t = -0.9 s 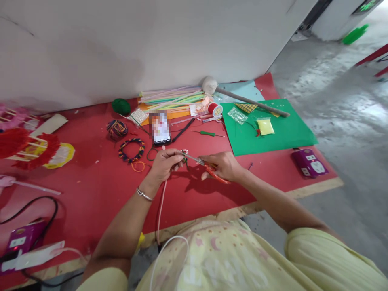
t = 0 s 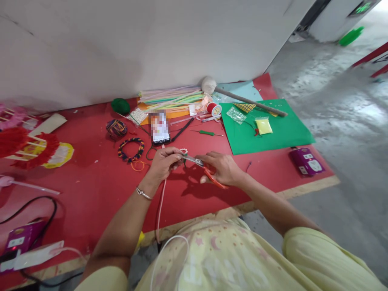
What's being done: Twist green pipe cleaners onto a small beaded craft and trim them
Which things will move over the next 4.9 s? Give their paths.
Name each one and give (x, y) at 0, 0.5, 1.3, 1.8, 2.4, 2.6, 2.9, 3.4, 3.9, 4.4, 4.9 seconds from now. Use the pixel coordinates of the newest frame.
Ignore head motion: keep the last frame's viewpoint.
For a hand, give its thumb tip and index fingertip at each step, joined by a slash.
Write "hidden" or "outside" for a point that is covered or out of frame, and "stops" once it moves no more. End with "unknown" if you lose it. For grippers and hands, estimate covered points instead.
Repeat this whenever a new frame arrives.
scissors with red and yellow handles: (205, 167) (206, 167) (205, 164) (246, 144) stops
left hand: (183, 155)/(183, 156) (183, 155)/(183, 156) (182, 152)/(182, 154) (179, 147)/(175, 143) (178, 148)/(175, 145) (180, 150)/(177, 146) (182, 151)/(179, 149) (178, 145)/(174, 152) (177, 146)/(176, 152) (177, 149)/(177, 150) (180, 149)/(180, 150)
right hand: (199, 181)/(196, 159) (200, 183)/(197, 159) (201, 169)/(202, 154) (221, 154)/(220, 157) (178, 143)/(181, 147) (179, 142)/(181, 145) (188, 134)/(187, 133) (181, 147)/(180, 151) (180, 151)/(177, 150) (181, 150)/(178, 150) (231, 122)/(232, 124)

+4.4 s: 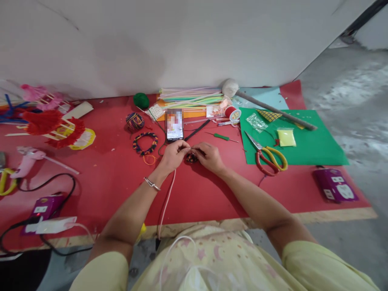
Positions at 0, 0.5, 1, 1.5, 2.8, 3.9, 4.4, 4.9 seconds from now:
left hand: (190, 149)/(189, 150) (192, 149)/(193, 150) (191, 148)/(191, 149) (192, 148)/(192, 149) (184, 139)/(182, 140) (188, 144)/(187, 145) (188, 143)/(188, 144) (190, 144)/(191, 143)
right hand: (194, 150)/(190, 150) (250, 128)/(251, 131) (266, 138)/(265, 140) (269, 129)/(265, 131) (196, 141)/(197, 144) (192, 145)/(191, 148) (194, 142)/(194, 145) (196, 137)/(196, 141)

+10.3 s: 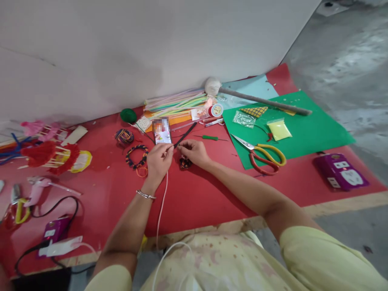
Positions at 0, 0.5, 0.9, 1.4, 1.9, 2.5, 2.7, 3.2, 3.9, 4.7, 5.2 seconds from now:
right hand: (178, 147)/(179, 148) (179, 148)/(178, 148) (180, 149)/(178, 148) (179, 148)/(178, 148) (179, 149)/(178, 149) (178, 149)/(181, 140) (178, 150)/(180, 141) (178, 151)/(179, 142) stops

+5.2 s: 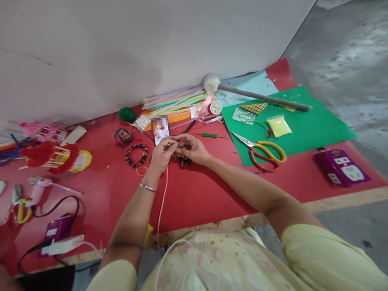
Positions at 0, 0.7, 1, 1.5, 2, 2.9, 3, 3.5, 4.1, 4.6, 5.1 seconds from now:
right hand: (176, 150)/(176, 140) (178, 145)/(179, 148) (178, 146)/(178, 150) (177, 147)/(178, 151) (178, 147)/(177, 150) (178, 145)/(178, 152) (178, 145)/(179, 151) (179, 146)/(181, 153) (176, 147)/(178, 149) stops

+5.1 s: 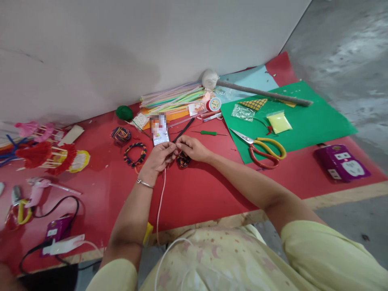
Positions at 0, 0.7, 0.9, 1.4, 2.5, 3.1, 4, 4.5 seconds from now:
left hand: (178, 146)/(176, 149) (178, 145)/(176, 145) (177, 145)/(176, 146) (176, 146)/(175, 146) (176, 146)/(176, 147) (176, 146)/(175, 147) (176, 145)/(179, 141) (175, 145)/(178, 144)

